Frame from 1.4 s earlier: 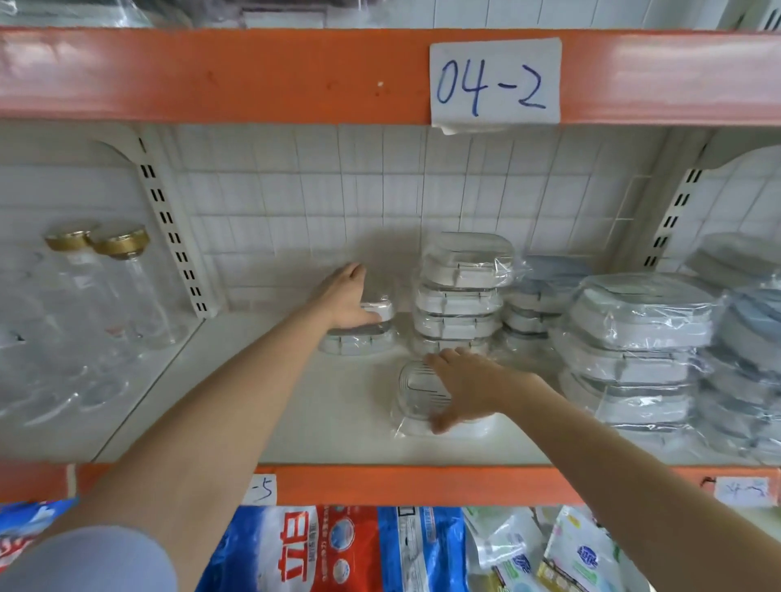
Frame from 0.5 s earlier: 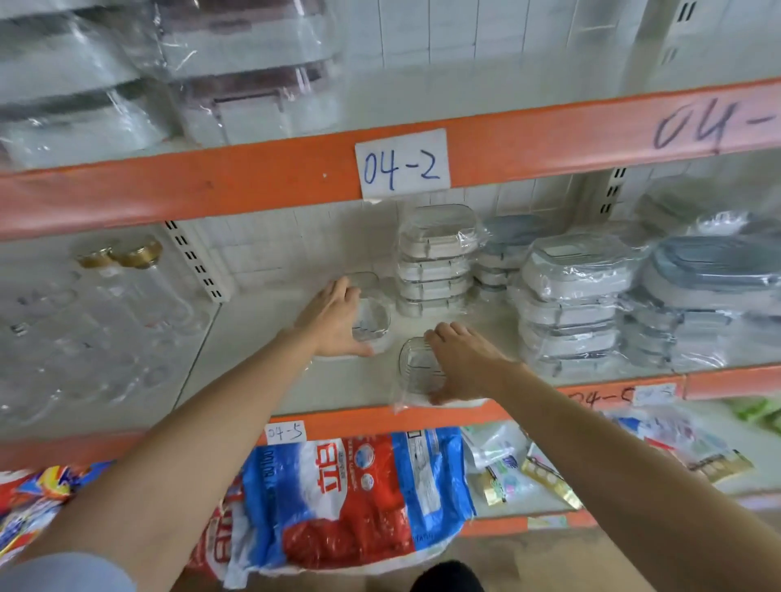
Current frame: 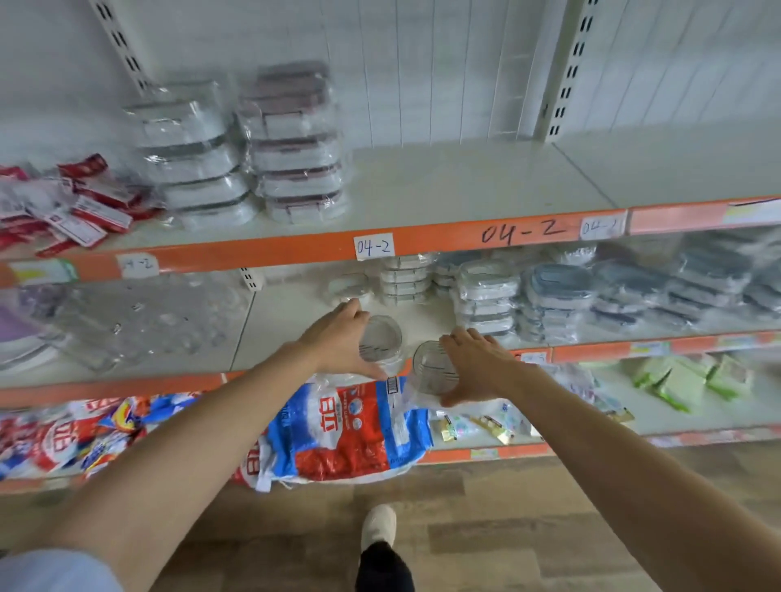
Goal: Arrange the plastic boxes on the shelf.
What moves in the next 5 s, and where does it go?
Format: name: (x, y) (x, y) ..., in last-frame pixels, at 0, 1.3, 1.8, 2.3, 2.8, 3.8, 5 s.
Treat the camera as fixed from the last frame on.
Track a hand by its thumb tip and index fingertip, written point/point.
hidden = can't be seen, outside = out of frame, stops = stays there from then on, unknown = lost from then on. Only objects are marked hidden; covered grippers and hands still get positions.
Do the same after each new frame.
wrapped plastic box with gray-green lid: (372, 344) (412, 181) (415, 187) (413, 129) (412, 133) (401, 135) (401, 135)
wrapped plastic box with gray-green lid: (444, 372) (447, 155) (406, 155) (406, 165) stops
left hand: (389, 379)/(365, 325) (429, 200)/(412, 153) (432, 200)/(414, 149) (428, 145)/(409, 98) (413, 150)/(396, 100) (354, 298)/(350, 288) (363, 296)/(350, 266)
right hand: (435, 400)/(438, 338) (436, 172)/(440, 139) (414, 161)/(402, 140) (473, 112)/(462, 97) (427, 136)/(414, 110) (391, 274)/(380, 252) (390, 266)/(400, 225)

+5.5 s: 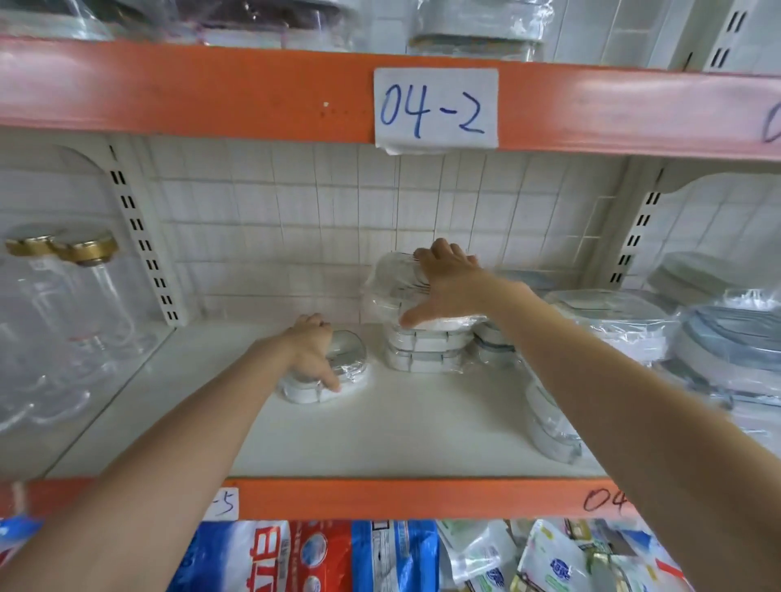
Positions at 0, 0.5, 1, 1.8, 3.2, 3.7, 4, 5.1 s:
wrapped plastic box with gray-green lid: (326, 367) (321, 476) (352, 549) outside outside outside outside outside
wrapped plastic box with pale lid: (417, 289) (443, 418) (767, 472) outside outside stops
left hand: (341, 388)/(329, 331) (317, 540)/(325, 420) unknown
right hand: (398, 323)/(414, 261) (417, 481)/(447, 356) unknown

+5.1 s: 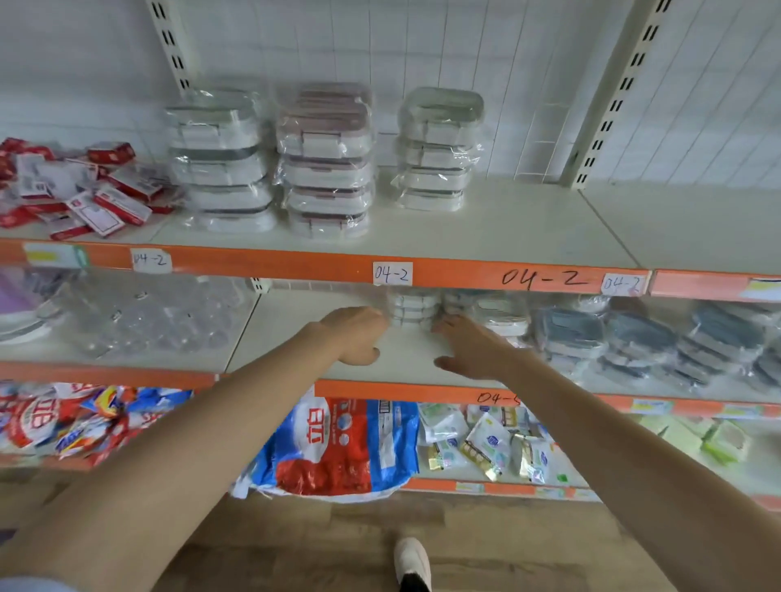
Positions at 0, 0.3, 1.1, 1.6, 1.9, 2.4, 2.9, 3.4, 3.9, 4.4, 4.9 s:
wrapped plastic box with pale lid: hidden (412, 300) (410, 295) (420, 284) (411, 307) (419, 382) (510, 341) (457, 218) (453, 237) (440, 236) (437, 234)
wrapped plastic box with gray-green lid: (414, 300) (414, 300) (414, 300) (413, 303) (374, 321) (357, 399) (390, 340) (395, 218) (448, 198) (435, 207) (434, 204)
left hand: (376, 345)/(379, 326) (372, 354)/(370, 333) (398, 322)/(389, 298) (419, 322)/(405, 288) (382, 342)/(361, 307) (363, 426)/(342, 371) (409, 387)/(373, 305) (410, 246)/(378, 167) (464, 215)/(434, 153) (441, 228)/(425, 163) (444, 227)/(436, 163)
right hand: (431, 354)/(431, 318) (404, 356)/(415, 323) (409, 310)/(416, 279) (414, 299)/(429, 266) (398, 320)/(420, 284) (406, 408)/(433, 355) (487, 369)/(511, 299) (438, 247)/(453, 192) (473, 253)/(468, 204) (467, 241)/(464, 213) (471, 111)/(473, 72)

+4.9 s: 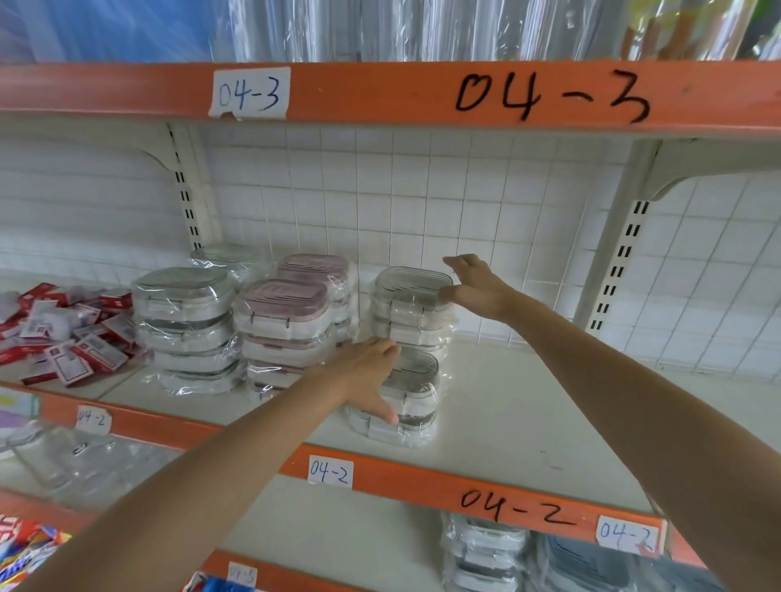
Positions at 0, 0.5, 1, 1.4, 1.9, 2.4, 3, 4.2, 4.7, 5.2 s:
wrapped plastic box with gray-green lid: (397, 479) (397, 479) (397, 479) (397, 479) (397, 479) (397, 479) (397, 479) (395, 551) outside (322, 498)
wrapped plastic box with pale lid: (485, 522) (485, 522) (485, 522) (485, 522) (485, 522) (485, 522) (484, 520) (470, 564) outside (434, 480)
left hand: (400, 416)/(403, 338) (389, 403)/(403, 331) (379, 398)/(385, 346) (392, 424)/(390, 395) outside/(371, 569) (390, 553)/(387, 528) (399, 519)/(402, 501) outside/(397, 520) outside outside/(334, 462)
right hand: (436, 295)/(444, 255) (408, 300)/(422, 287) (410, 312)/(413, 274) (431, 378)/(433, 337) outside/(424, 566) (437, 559)/(447, 508) (465, 548)/(478, 476) outside/(475, 520) outside (392, 511)/(452, 418)

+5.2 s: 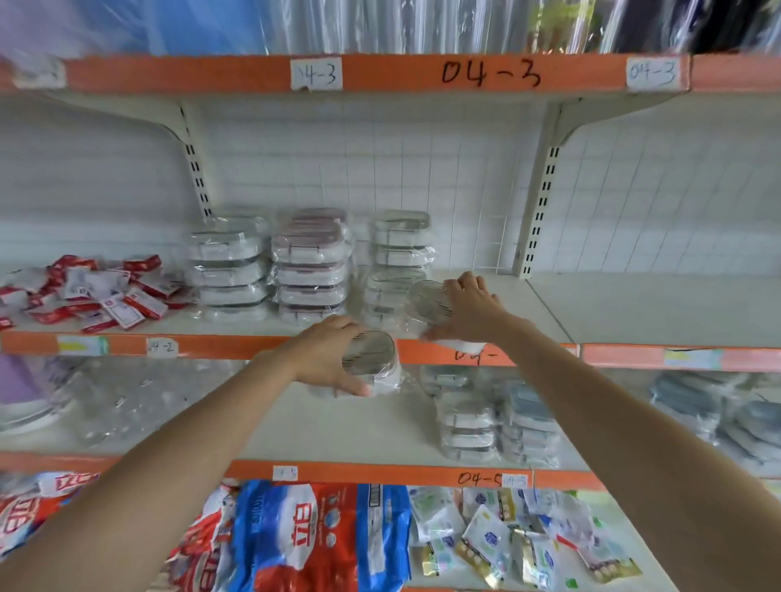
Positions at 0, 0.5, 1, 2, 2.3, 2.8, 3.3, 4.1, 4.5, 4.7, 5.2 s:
wrapped plastic box with gray-green lid: (362, 360) (342, 282) (387, 241) stops
wrapped plastic box with pale lid: (442, 314) (399, 260) (399, 270) stops
wrapped plastic box with pale lid: (466, 410) (466, 410) (466, 410) (466, 410) (466, 410) (466, 410) (463, 405) (463, 383) (458, 404) (459, 427) (502, 422)
wrapped plastic box with gray-green lid: (467, 437) (467, 437) (467, 437) (467, 437) (467, 437) (467, 437) (467, 437) (466, 425) (419, 442) (408, 457) (417, 436)
left hand: (374, 391)/(373, 325) (353, 301)/(343, 241) (401, 257)/(390, 205) (412, 260)/(417, 237) (403, 342)/(402, 331) (421, 442)/(417, 412) (434, 442)/(422, 417) (467, 439)/(451, 394) (419, 459)/(402, 413) (406, 478)/(391, 425) (412, 464)/(403, 387)
right hand: (418, 338)/(445, 288) (380, 281)/(396, 241) (416, 287)/(419, 240) (454, 289)/(453, 264) (460, 343)/(453, 321) (468, 452)/(467, 415) (453, 429)/(457, 378) (453, 405)/(467, 367) (444, 426)/(465, 386) (444, 448)/(464, 402) (495, 459)/(514, 389)

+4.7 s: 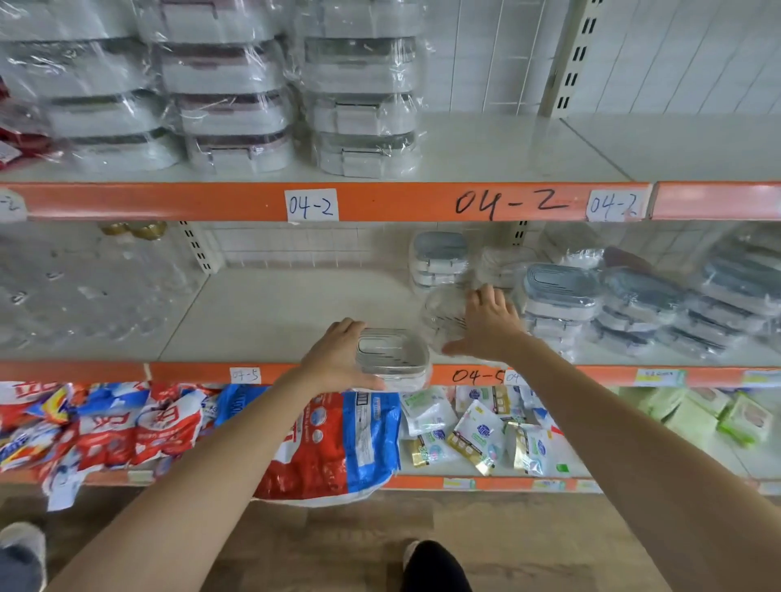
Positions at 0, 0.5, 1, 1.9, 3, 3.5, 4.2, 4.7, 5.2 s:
wrapped plastic box with pale lid: (459, 321) (539, 300) (597, 164) (547, 128) (493, 129) stops
wrapped plastic box with gray-green lid: (390, 359) (391, 322) (459, 180) (539, 15) (501, 87) stops
left hand: (386, 383)/(368, 321) (377, 365)/(370, 245) (455, 219)/(427, 119) (564, 25)/outside (497, 87)/(492, 43) (517, 186)/(499, 179) (461, 345)/(449, 315) (466, 284)/(450, 247) (453, 277)/(440, 228)
right hand: (438, 347)/(467, 289) (524, 355)/(559, 245) (572, 196)/(601, 115) (572, 149)/(559, 100) (577, 137)/(572, 101) (583, 177)/(564, 158) (516, 316)/(508, 283) (541, 315)/(555, 259) (539, 310)/(550, 256)

